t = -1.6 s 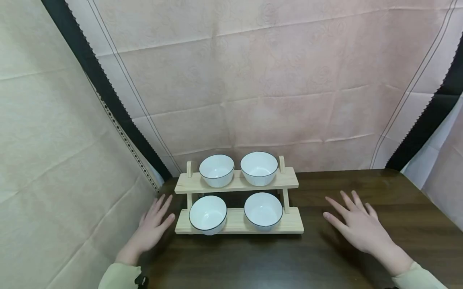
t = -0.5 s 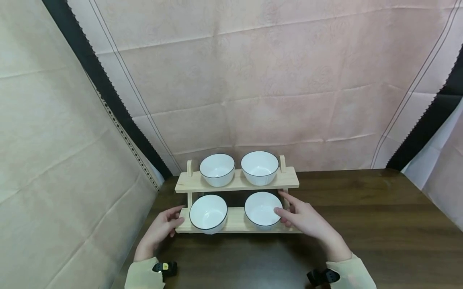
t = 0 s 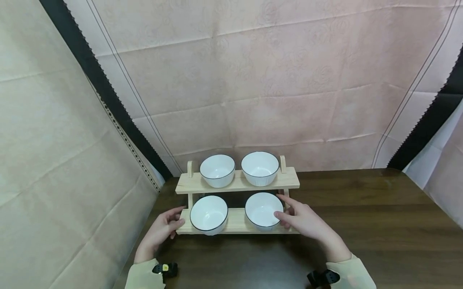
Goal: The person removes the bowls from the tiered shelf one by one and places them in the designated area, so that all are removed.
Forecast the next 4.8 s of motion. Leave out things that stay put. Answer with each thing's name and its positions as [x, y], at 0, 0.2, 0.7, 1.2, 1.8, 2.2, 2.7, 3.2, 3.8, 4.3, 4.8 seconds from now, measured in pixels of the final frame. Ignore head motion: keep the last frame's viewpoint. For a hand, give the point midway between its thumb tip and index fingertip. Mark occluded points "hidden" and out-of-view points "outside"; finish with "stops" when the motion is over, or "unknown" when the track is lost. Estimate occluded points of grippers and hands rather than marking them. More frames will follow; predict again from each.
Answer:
white bowl with black rim: [264, 211] [265, 211] [265, 212] [265, 212] [266, 213] [266, 212] [267, 214] [269, 215] [284, 219] [309, 220] [323, 207]
right hand: [274, 205] [274, 206] [275, 206] [276, 206] [276, 206] [276, 206] [278, 207] [280, 208] [293, 209] [317, 209] [335, 200]

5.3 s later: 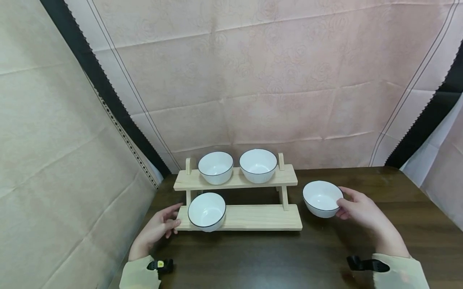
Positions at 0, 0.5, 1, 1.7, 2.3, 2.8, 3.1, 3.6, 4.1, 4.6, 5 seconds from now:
white bowl with black rim: [323, 198] [317, 201] [316, 207] stops
right hand: [335, 195] [330, 198] [328, 202] [328, 203] [327, 203] [327, 203] [327, 203] [327, 203] [328, 204] [328, 204] [330, 200]

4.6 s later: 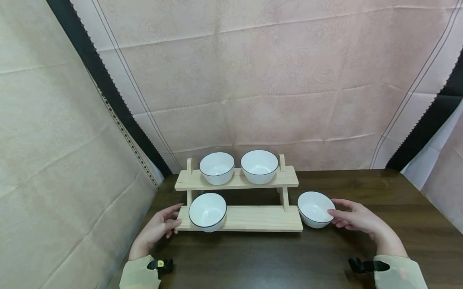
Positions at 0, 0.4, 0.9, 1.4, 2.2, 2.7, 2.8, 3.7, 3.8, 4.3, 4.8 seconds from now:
right hand: [329, 206] [331, 201] [330, 193] [295, 201] [230, 211] [219, 208] stops

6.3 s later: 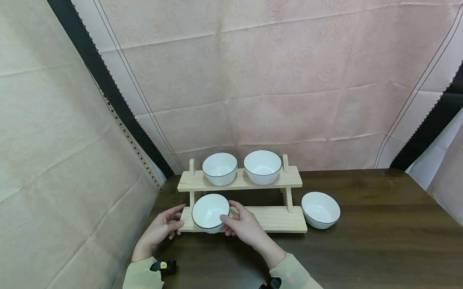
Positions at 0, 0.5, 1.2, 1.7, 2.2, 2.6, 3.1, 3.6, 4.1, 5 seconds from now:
white bowl with black rim: [211, 213] [211, 213] [212, 213] [215, 212] [217, 210] [226, 211] [239, 212] [250, 215] [265, 213] [283, 209]
right hand: [222, 209] [222, 209] [225, 210] [227, 208] [230, 206] [239, 206] [253, 206] [264, 209] [278, 207] [295, 202]

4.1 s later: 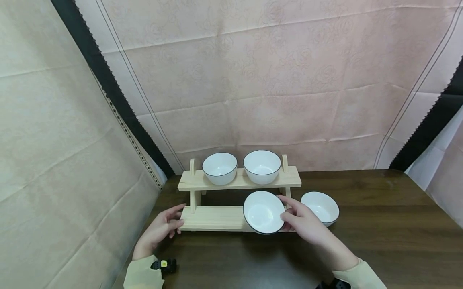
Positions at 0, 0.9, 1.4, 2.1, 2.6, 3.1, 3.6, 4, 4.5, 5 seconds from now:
white bowl with black rim: [264, 213] [282, 208] [288, 212] [312, 206] [332, 198] [349, 195] [359, 200] [365, 202] [364, 209] [363, 211]
right hand: [277, 207] [294, 201] [299, 204] [324, 198] [347, 191] [362, 189] [371, 189] [380, 194] [376, 199] [376, 204]

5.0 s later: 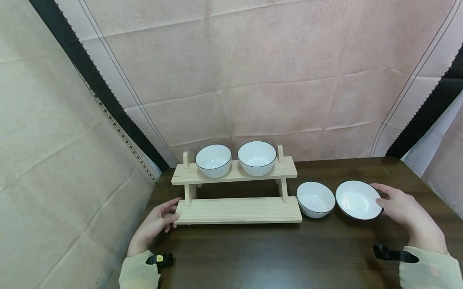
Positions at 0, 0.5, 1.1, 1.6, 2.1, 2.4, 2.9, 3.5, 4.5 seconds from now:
left hand: [179, 206] [179, 206] [179, 206] [179, 206] [179, 206] [179, 205] [179, 206] [179, 204] [164, 178]
right hand: [372, 193] [372, 193] [371, 194] [369, 193] [369, 193] [370, 193] [370, 193] [373, 187] [334, 173]

